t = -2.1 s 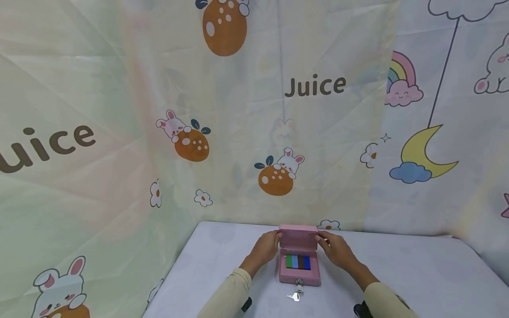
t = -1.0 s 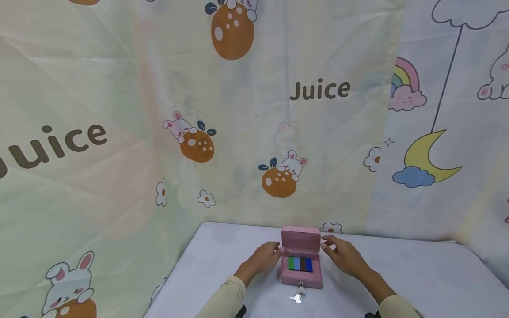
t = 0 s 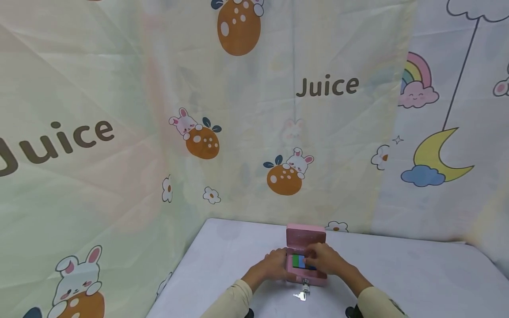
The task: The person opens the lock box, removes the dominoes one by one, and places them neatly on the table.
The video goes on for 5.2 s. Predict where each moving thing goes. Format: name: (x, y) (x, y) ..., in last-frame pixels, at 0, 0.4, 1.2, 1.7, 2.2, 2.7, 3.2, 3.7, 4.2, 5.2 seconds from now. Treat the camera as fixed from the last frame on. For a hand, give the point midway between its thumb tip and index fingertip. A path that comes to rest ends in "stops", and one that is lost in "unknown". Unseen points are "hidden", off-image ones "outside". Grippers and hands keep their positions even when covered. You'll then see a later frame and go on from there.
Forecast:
right hand: (306, 261) (303, 265) (298, 263) (297, 264) (297, 265) (292, 268) stops

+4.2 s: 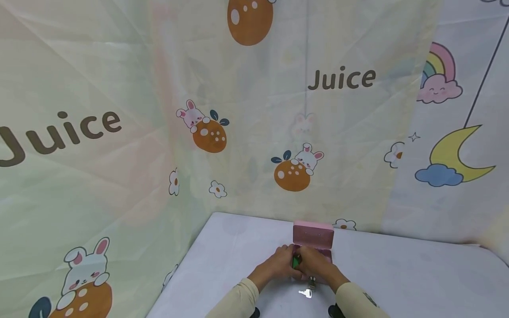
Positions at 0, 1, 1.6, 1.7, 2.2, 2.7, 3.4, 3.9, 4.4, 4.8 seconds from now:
green domino: (295, 262) (295, 260) (297, 258) (298, 258) (301, 257) (305, 255) (312, 257) (324, 259) (332, 259) (335, 259)
right hand: (297, 267) (297, 265) (298, 264) (299, 264) (301, 264) (304, 263) (311, 263) (323, 265) (332, 265) (337, 266)

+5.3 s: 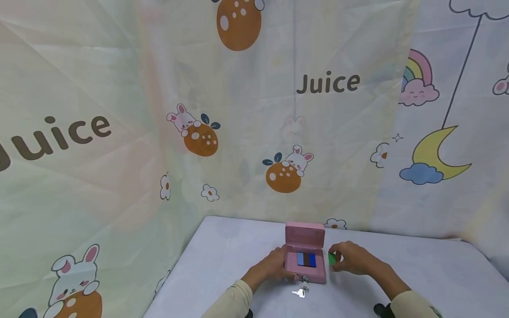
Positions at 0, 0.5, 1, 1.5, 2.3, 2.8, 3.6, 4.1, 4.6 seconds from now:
green domino: (332, 259) (336, 262) (340, 267) (342, 269) stops
right hand: (333, 265) (337, 267) (340, 272) (342, 276) (341, 276) (341, 276) (341, 276) (332, 266) (320, 264)

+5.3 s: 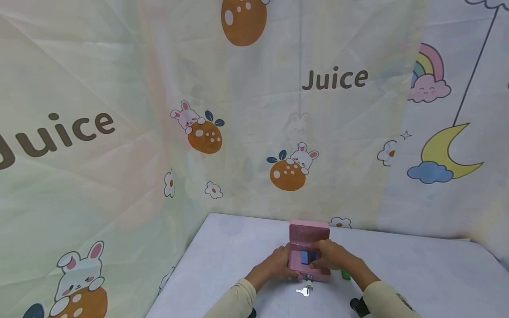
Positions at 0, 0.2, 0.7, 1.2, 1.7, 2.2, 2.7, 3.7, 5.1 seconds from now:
light blue domino: (305, 257) (305, 257) (305, 257) (304, 257) (304, 257) (303, 258) (298, 259) (293, 259) (292, 260)
right hand: (311, 262) (311, 263) (311, 263) (310, 262) (306, 262) (305, 262) (299, 263) (293, 261) (292, 262)

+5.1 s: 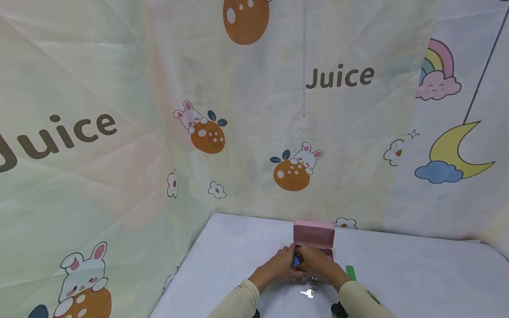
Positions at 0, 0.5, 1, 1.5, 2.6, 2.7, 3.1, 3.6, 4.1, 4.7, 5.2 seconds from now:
light blue domino: (297, 261) (296, 261) (297, 259) (298, 258) (304, 258) (305, 258) (309, 258) (312, 259) (316, 259) (320, 259) (325, 260)
right hand: (296, 264) (297, 265) (297, 263) (296, 262) (303, 262) (304, 262) (308, 263) (313, 266) (316, 265) (320, 265) (325, 265)

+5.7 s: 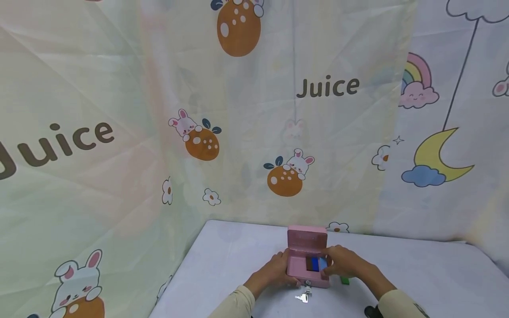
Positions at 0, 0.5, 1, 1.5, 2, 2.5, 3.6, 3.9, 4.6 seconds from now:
light blue domino: (322, 264) (327, 264) (333, 265) (336, 270) (342, 270) (350, 271) (353, 276) stops
right hand: (322, 269) (328, 270) (333, 272) (335, 275) (342, 276) (349, 276) (353, 281) stops

